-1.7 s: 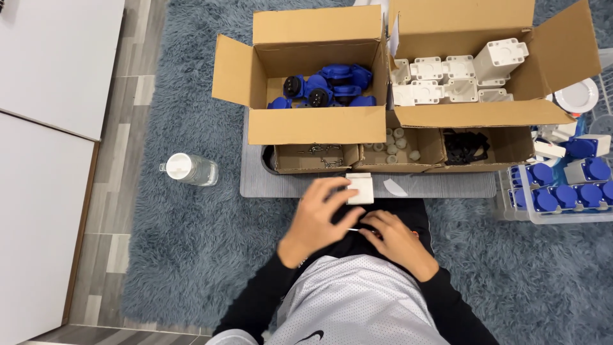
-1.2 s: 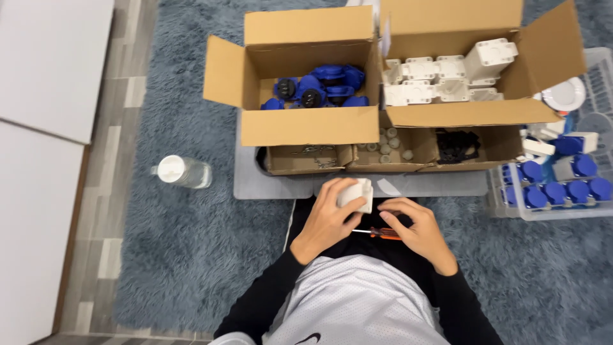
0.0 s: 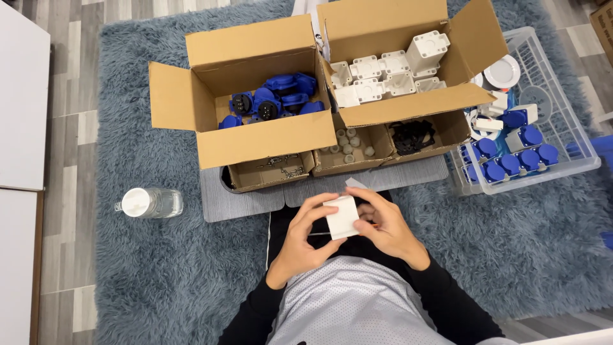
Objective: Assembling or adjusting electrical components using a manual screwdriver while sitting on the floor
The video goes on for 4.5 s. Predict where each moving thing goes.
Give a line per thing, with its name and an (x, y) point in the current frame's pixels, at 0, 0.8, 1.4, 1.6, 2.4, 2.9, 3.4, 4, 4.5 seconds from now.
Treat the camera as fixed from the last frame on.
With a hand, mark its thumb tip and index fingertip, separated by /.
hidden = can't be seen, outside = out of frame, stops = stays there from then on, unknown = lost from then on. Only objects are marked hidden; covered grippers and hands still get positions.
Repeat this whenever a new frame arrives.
white plastic socket housing: (342, 217) (336, 216) (337, 220) (339, 221) (338, 216) (440, 65) (434, 75) (439, 80) (439, 80)
left hand: (345, 239)/(339, 208) (341, 238)/(333, 206) (339, 246)/(327, 200) (342, 243)/(334, 210) (330, 234)/(322, 197) (327, 217)/(319, 196) (326, 217)/(319, 197) (325, 219)/(319, 205) (324, 216)/(319, 203)
right hand: (354, 222)/(348, 189) (345, 234)/(346, 189) (342, 252)/(339, 198) (348, 229)/(345, 191) (350, 234)/(341, 203) (430, 85)/(433, 50) (427, 79)/(440, 47) (516, 139)/(532, 124) (481, 155)/(470, 146)

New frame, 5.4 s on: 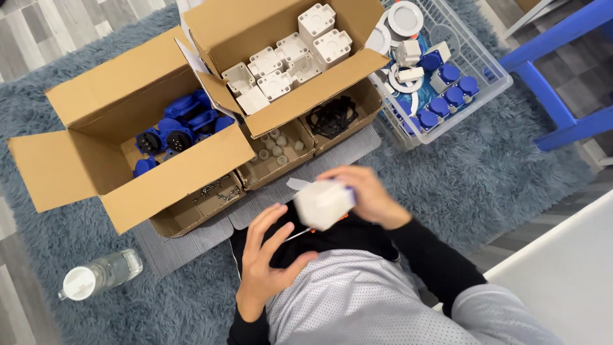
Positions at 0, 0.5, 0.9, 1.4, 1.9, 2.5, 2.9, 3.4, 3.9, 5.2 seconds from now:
assembled white socket with blue cap: (324, 203) (271, 217) (275, 211) (274, 212) (274, 211) (276, 212) (276, 211) (275, 211) (272, 211) (281, 226)
left hand: (318, 255)/(293, 223) (275, 231)/(262, 209) (272, 225)/(269, 204) (281, 216)/(262, 214) (274, 216)/(261, 207) (276, 220)/(267, 207) (274, 217)/(268, 206) (274, 217)/(267, 204) (245, 216)/(254, 207) (293, 220)/(291, 216)
right hand: (339, 181)/(324, 177) (286, 231)/(271, 199) (286, 224)/(273, 198) (282, 223)/(271, 199) (284, 225)/(272, 199) (285, 224)/(272, 199) (284, 224)/(273, 199) (284, 224)/(272, 198) (281, 224)/(272, 198) (333, 233)/(326, 214)

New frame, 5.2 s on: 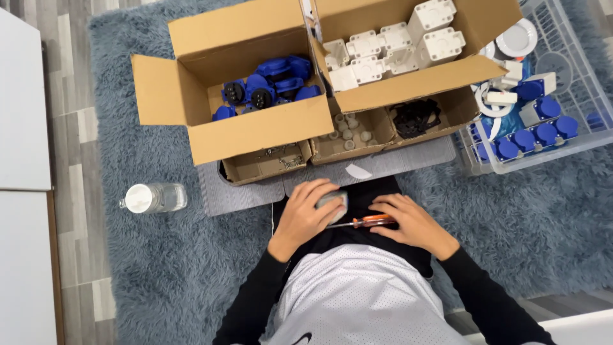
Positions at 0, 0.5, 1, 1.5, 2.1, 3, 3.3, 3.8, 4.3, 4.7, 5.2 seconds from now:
assembled white socket with blue cap: (333, 205) (337, 197) (339, 191) (336, 195) (328, 217) (314, 184) stops
orange-handled screwdriver: (360, 222) (361, 219) (367, 219) (396, 215) (409, 202) (402, 184) (401, 184) (400, 184) (399, 186) stops
left hand: (342, 204)/(342, 199) (351, 209)/(353, 187) (337, 199)/(338, 190) (335, 208)/(342, 190) (332, 230)/(332, 211) (327, 197)/(321, 173) (334, 199)/(321, 171) (332, 193)/(321, 170) stops
right hand: (373, 229)/(372, 209) (373, 227)/(370, 212) (382, 226)/(379, 215) (419, 217)/(416, 203) (447, 199)/(442, 187) (437, 183)/(439, 172) (437, 183)/(440, 174) (432, 182)/(435, 173) (430, 180)/(426, 177) (425, 198)/(427, 186) (423, 187)/(419, 179)

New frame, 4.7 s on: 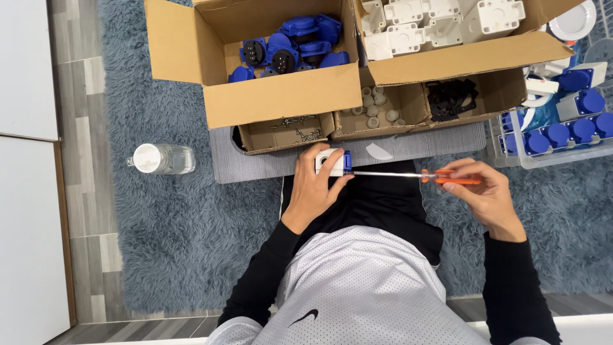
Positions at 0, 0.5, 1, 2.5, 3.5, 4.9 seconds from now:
right hand: (448, 190)/(454, 177) (448, 178)/(445, 169) (453, 166)/(438, 165) (446, 174)/(442, 167) (449, 186)/(446, 162) (454, 169)/(441, 175)

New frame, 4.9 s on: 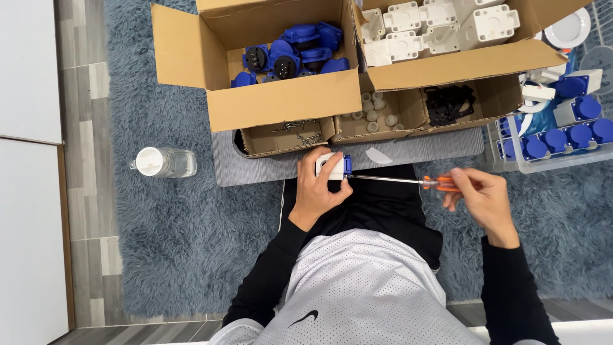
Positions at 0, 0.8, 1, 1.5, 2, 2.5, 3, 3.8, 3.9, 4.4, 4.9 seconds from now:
assembled white socket with blue cap: (333, 166) (333, 166) (333, 166) (332, 166) (331, 167) (330, 169) (333, 167) (344, 171) stops
orange-handled screwdriver: (419, 182) (418, 180) (420, 180) (419, 177) (424, 174) (434, 166) (439, 163) (432, 176) (432, 176) stops
left hand: (345, 179)/(339, 153) (345, 178)/(338, 152) (345, 179)/(339, 152) (345, 177)/(337, 150) (348, 176)/(351, 167) (318, 151)/(302, 156) (347, 179)/(342, 155) (349, 180)/(355, 162) (348, 180)/(355, 162) (359, 187)/(356, 164) (358, 186)/(355, 165)
right hand: (454, 172)/(442, 179) (448, 182)/(444, 174) (449, 190)/(451, 178) (450, 193)/(456, 186) (459, 191)/(467, 186) (469, 188)/(476, 174) (487, 167)/(485, 159) (478, 172)/(478, 167) (478, 171)/(476, 166) (471, 169)/(465, 170) (463, 191)/(470, 181)

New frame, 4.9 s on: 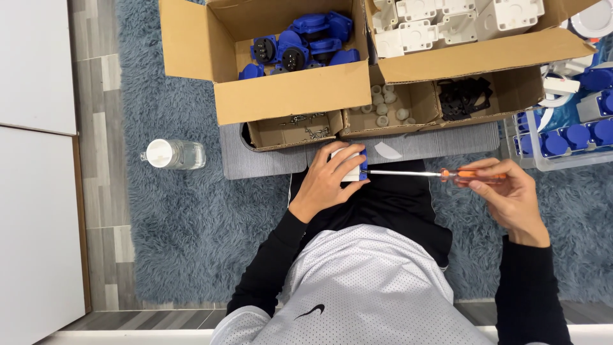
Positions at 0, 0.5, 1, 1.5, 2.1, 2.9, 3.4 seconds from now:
right hand: (475, 187)/(483, 177) (471, 181)/(466, 172) (470, 175)/(461, 172) (469, 173)/(458, 175) (469, 174)/(462, 171) (468, 187)/(472, 176) (467, 181)/(466, 171)

